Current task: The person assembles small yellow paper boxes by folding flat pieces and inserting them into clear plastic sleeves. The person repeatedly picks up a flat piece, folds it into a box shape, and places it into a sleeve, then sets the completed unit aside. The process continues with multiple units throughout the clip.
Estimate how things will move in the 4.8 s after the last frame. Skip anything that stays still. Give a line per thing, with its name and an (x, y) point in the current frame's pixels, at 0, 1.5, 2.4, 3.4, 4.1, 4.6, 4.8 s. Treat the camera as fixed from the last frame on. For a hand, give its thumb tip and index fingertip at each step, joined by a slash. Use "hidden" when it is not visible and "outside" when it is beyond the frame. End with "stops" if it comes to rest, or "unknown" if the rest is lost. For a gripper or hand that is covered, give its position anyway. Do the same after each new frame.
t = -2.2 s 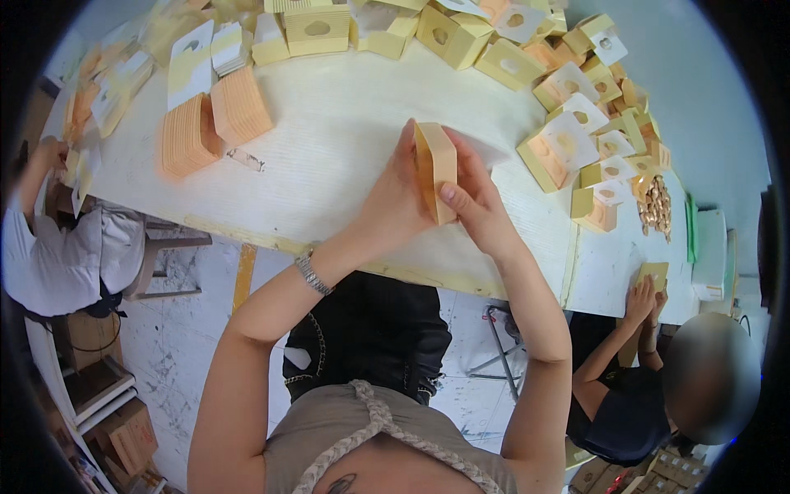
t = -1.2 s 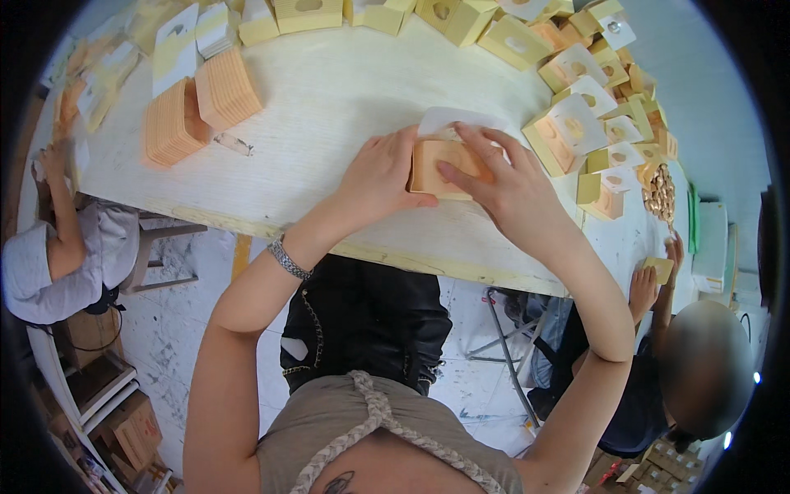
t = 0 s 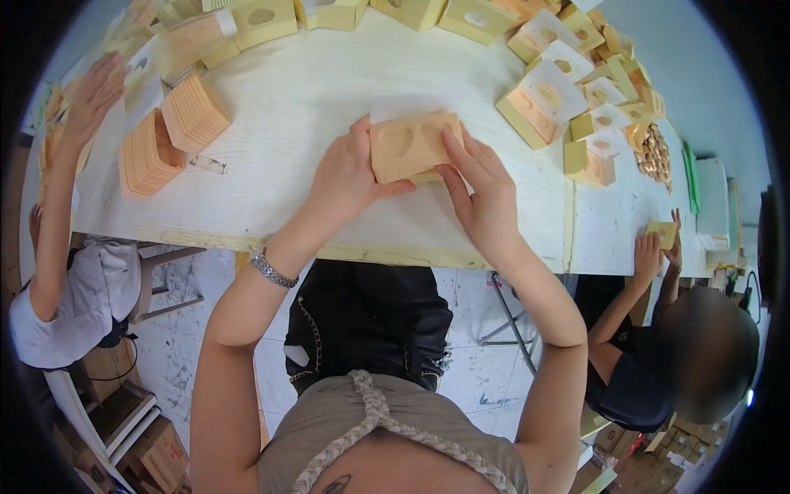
yellow paper box with window lid: (417, 148) (417, 144) (419, 147) (427, 146) (421, 156) (426, 157) (425, 163)
peach plastic insert tray: (416, 147) (410, 153) (413, 154) (418, 156) (418, 160) (418, 174) (416, 185)
left hand: (412, 188)/(374, 115) (411, 189)/(379, 121) (408, 190)/(383, 123) (409, 182)/(385, 117) (407, 194)/(397, 136) (402, 214)/(399, 146) (399, 219)/(397, 152)
right hand: (440, 177)/(440, 134) (429, 183)/(403, 163) (452, 158)/(446, 137) (449, 134)/(448, 127) (456, 152)/(460, 140) (456, 172)/(455, 153) (459, 178)/(455, 157)

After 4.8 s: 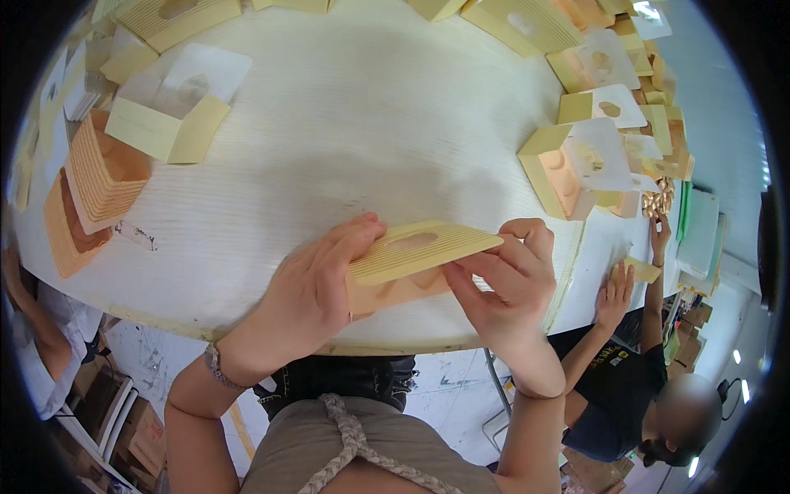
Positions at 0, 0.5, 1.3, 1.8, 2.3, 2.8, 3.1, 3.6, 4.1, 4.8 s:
yellow paper box with window lid: (413, 262) (415, 273) (416, 279) (412, 266) (425, 263) (417, 247) (436, 237) (587, 238) stops
peach plastic insert tray: (397, 291) (393, 307) (399, 282) (403, 264) (417, 280) (411, 268) (424, 264) (594, 272) stops
yellow paper box with window lid: (175, 109) (175, 109) (175, 109) (175, 109) (175, 109) (175, 109) (175, 109) (250, 207) (339, 220) (323, 198)
stack of peach plastic trays: (106, 170) (106, 170) (106, 170) (106, 170) (106, 170) (106, 170) (106, 170) (106, 170) (155, 157) (196, 219)
left hand: (373, 302)/(377, 231) (374, 302)/(374, 239) (367, 299)/(369, 241) (366, 284)/(372, 214) (376, 268)/(369, 193) (375, 261)/(360, 179) (352, 252)/(356, 158) (323, 235)/(325, 199) (173, 193)/(111, 115) (223, 226)/(188, 152)
right hand: (453, 264)/(455, 250) (457, 280)/(463, 266) (454, 293)/(452, 266) (371, 310)/(368, 270) (417, 298)/(416, 273) (445, 278)/(448, 270) (430, 259)/(431, 249) (322, 246)/(317, 204) (320, 259)/(306, 243) (268, 206)/(296, 142)

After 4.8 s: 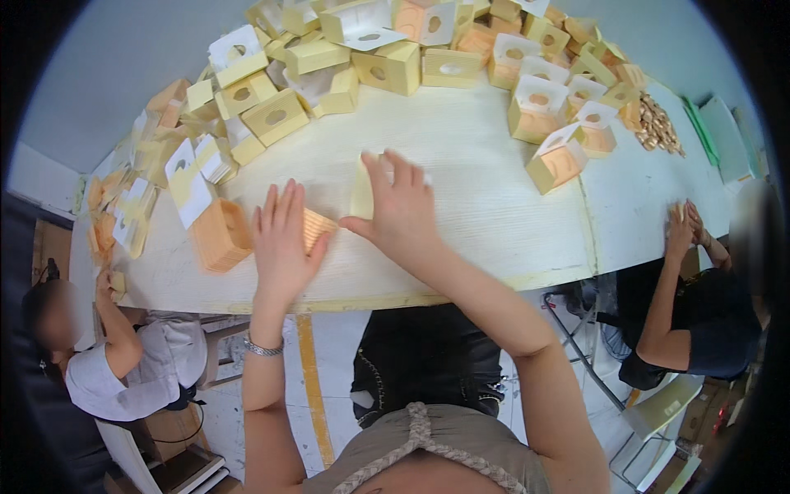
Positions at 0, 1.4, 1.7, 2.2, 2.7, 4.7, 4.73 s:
yellow paper box with window lid: (377, 191) (378, 158) (378, 158) (382, 158) (413, 196) (437, 185) (438, 184)
peach plastic insert tray: hidden hidden (293, 204) (453, 213) (430, 188) (443, 193) (442, 192)
stack of peach plastic trays: (306, 227) (260, 193) (287, 207) (260, 219) stops
left hand: (323, 235)/(300, 185) (316, 233)/(292, 185) (311, 231)/(281, 172) (406, 197)/(342, 148) (409, 228)/(389, 182) (421, 232)/(403, 176) (421, 232)/(403, 176)
right hand: (348, 202)/(355, 162) (307, 217)/(304, 197) (284, 218)/(298, 216) (464, 187)/(459, 188) (454, 220)/(427, 203) (476, 210)/(465, 200) (473, 210)/(462, 199)

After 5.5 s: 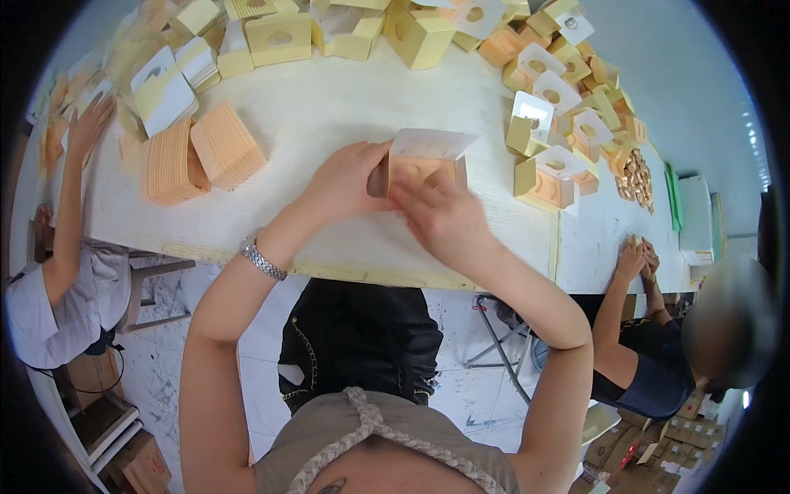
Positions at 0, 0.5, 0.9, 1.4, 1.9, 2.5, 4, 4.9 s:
yellow paper box with window lid: (422, 167) (422, 165) (544, 166) stops
peach plastic insert tray: (422, 177) (423, 178) (537, 174) stops
yellow paper box with window lid: (418, 36) (418, 36) (418, 36) (418, 36) (418, 52) (362, 180) (426, 198) (422, 189)
peach plastic insert tray: hidden hidden hidden (371, 166) (442, 146) (467, 174) (420, 207) (412, 200)
stack of peach plastic trays: (227, 146) (227, 146) (291, 150) (266, 151) (235, 143) stops
left hand: (398, 206)/(395, 142) (383, 198)/(383, 130) (310, 182)/(290, 103) (293, 174)/(289, 98) (421, 71)/(421, 39) (338, 158)/(338, 123) (403, 240)/(392, 168) (402, 231)/(389, 162)
right hand: (416, 215)/(406, 191) (414, 205)/(399, 178) (369, 182)/(372, 167) (382, 155)/(389, 172) (444, 147)/(464, 146) (449, 192)/(474, 148) (436, 235)/(421, 200) (417, 228)/(403, 202)

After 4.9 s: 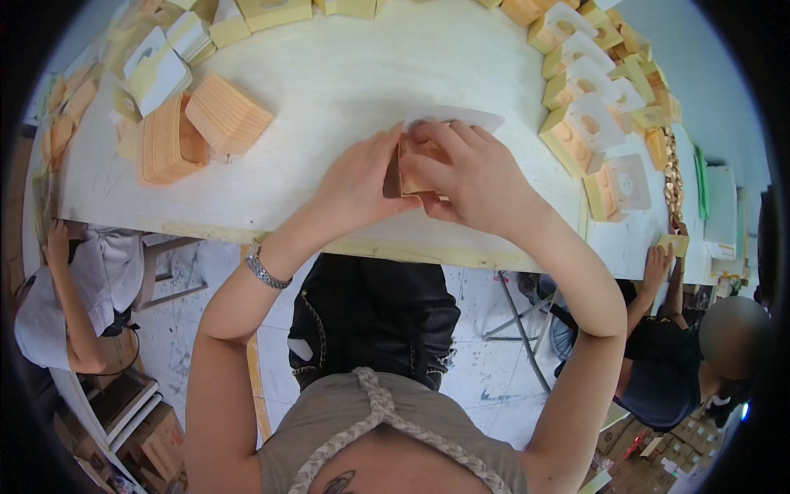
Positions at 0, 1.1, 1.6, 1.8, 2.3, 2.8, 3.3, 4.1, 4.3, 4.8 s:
yellow paper box with window lid: (438, 154) (449, 170) (448, 173) (454, 169) (457, 167) (457, 166) (449, 164) (539, 120) (562, 129) (562, 129)
peach plastic insert tray: (426, 167) (434, 178) (441, 178) (449, 175) (452, 176) (451, 177) (445, 176) (538, 119) (570, 129) (570, 129)
stack of peach plastic trays: (227, 115) (227, 115) (227, 115) (227, 115) (227, 115) (227, 115) (227, 115) (225, 115) (320, 128) (236, 101)
left hand: (417, 201)/(401, 124) (428, 211)/(424, 141) (428, 215)/(426, 146) (426, 210)/(420, 143) (420, 211)/(413, 143) (425, 204)/(416, 138) (421, 204)/(410, 139) (272, 118)/(235, 56) (337, 148)/(315, 65) (323, 88)/(332, 3)
right hand: (432, 197)/(415, 169) (442, 205)/(436, 189) (456, 201)/(439, 179) (454, 214)/(436, 184) (489, 210)/(484, 193) (462, 224)/(450, 194) (469, 198)/(467, 188) (548, 138)/(546, 134) (371, 152)/(374, 148) (447, 112)/(444, 122)

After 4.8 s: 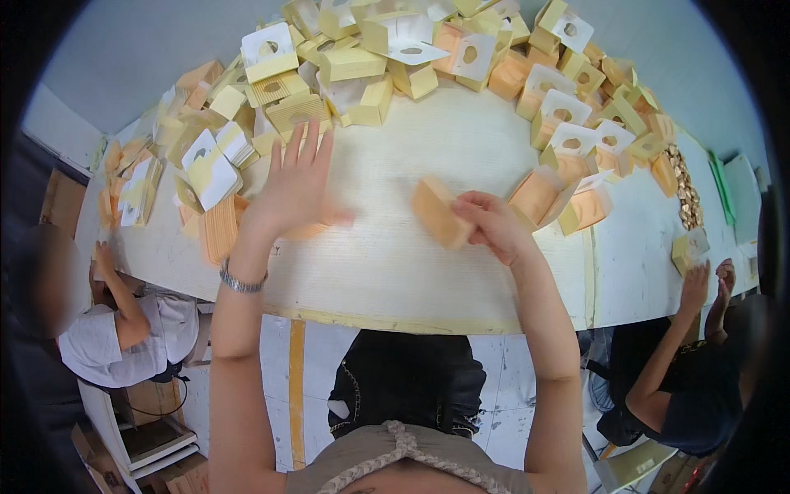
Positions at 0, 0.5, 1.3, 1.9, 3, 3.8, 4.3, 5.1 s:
yellow paper box with window lid: (299, 114) (386, 165) (425, 252) (443, 249) (443, 246) (445, 247) (451, 254) (573, 199)
peach plastic insert tray: (441, 211) (452, 201) (423, 267) (435, 265) (432, 263) (434, 264) (439, 270) (568, 202)
stack of peach plastic trays: (302, 222) (302, 222) (302, 222) (302, 222) (302, 222) (302, 222) (302, 222) (344, 213)
left hand: (348, 194)/(343, 122) (371, 138)/(380, 139) (427, 290)/(383, 216) (426, 293)/(418, 202) (426, 285)/(413, 200) (430, 288)/(414, 201) (431, 293)/(418, 208) (355, 235)/(337, 166)
right hand: (447, 204)/(449, 211) (451, 228)/(454, 190) (458, 284)/(420, 267) (471, 289)/(450, 261) (476, 277)/(465, 253) (454, 294)/(435, 267) (463, 297)/(453, 274) (398, 214)/(403, 197)

